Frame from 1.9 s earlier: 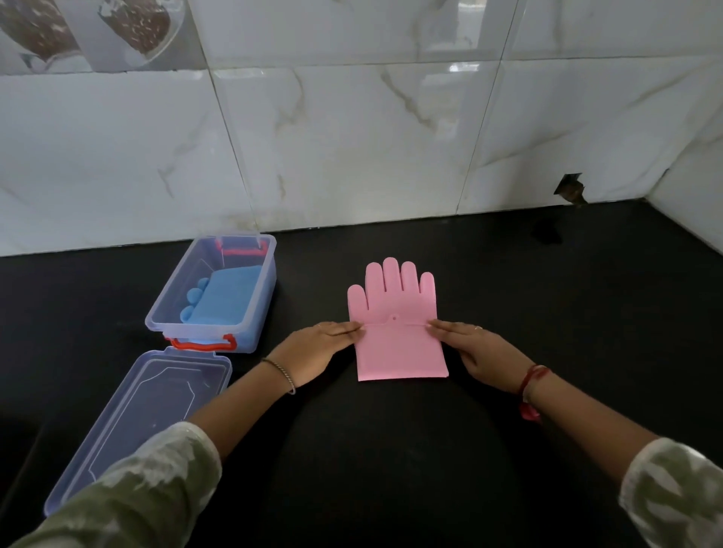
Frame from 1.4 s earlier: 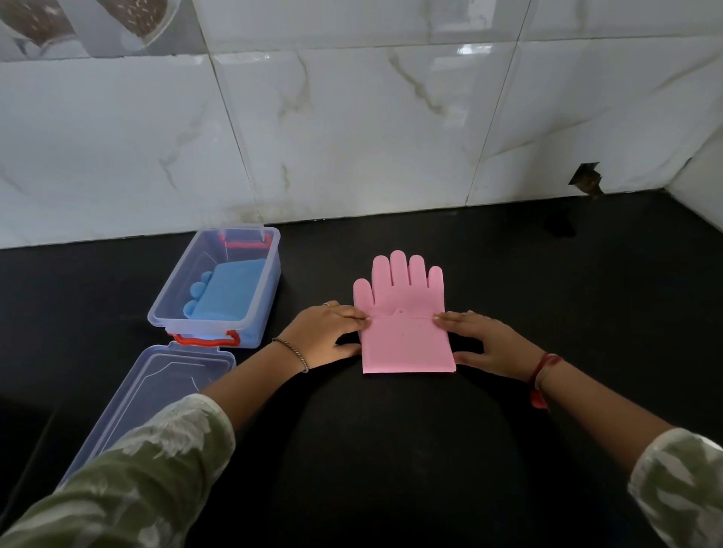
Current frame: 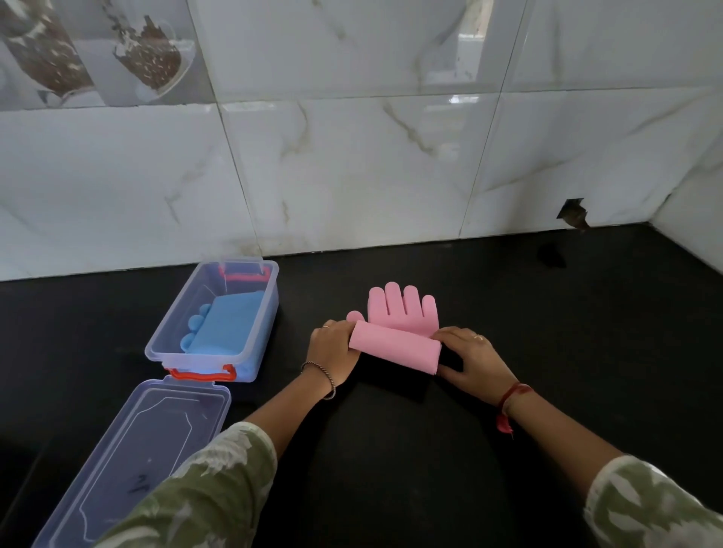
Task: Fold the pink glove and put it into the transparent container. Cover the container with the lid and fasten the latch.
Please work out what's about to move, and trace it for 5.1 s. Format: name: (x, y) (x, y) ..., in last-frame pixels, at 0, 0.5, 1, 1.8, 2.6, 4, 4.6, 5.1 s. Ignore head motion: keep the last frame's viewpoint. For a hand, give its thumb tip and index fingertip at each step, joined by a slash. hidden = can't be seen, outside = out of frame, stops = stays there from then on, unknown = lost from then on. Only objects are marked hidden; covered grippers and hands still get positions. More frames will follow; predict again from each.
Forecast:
pink silicone glove: (396, 333) (397, 311) (398, 309) (346, 312) (211, 297) (217, 306) (204, 315) (204, 315)
transparent plastic lid: (136, 458) (136, 458) (136, 458) (136, 458) (136, 458) (136, 458) (134, 478) outside
left hand: (361, 336)/(361, 330) (362, 304)/(360, 328) (388, 305)/(353, 288) (336, 299)/(334, 297) (190, 272)/(194, 303) (241, 329)/(215, 336) (115, 422)/(120, 428) (43, 411)/(72, 384)
right hand: (433, 368)/(427, 341) (431, 320)/(432, 337) (429, 308)/(434, 309) (361, 293)/(353, 274) (232, 270)/(245, 274) (241, 314)/(245, 307) (214, 474)/(185, 478) (154, 383)/(163, 372)

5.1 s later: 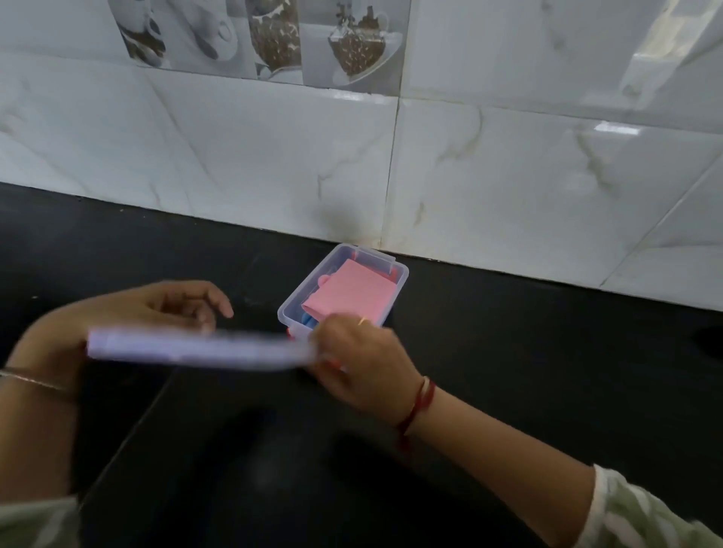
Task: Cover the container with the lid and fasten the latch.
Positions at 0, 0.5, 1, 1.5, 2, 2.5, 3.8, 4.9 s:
transparent container with red latches: (345, 298) (345, 298) (345, 298) (345, 298) (344, 323) (365, 340) (389, 344) (607, 335)
transparent plastic lid: (203, 348) (354, 290) (347, 290) (348, 299) (345, 307) (364, 320) (388, 328) (603, 321)
left hand: (200, 340)/(222, 323) (322, 270)/(319, 273) (310, 276)/(305, 294) (307, 285)/(308, 291) (309, 331)/(294, 336) (297, 332)/(294, 335) (330, 337)/(336, 313) (594, 344)/(539, 291)
right hand: (304, 354)/(312, 346) (391, 288)/(392, 306) (376, 293)/(381, 309) (370, 309)/(391, 301) (399, 272)/(401, 287) (418, 328)/(416, 330) (442, 301)/(440, 296) (589, 363)/(611, 320)

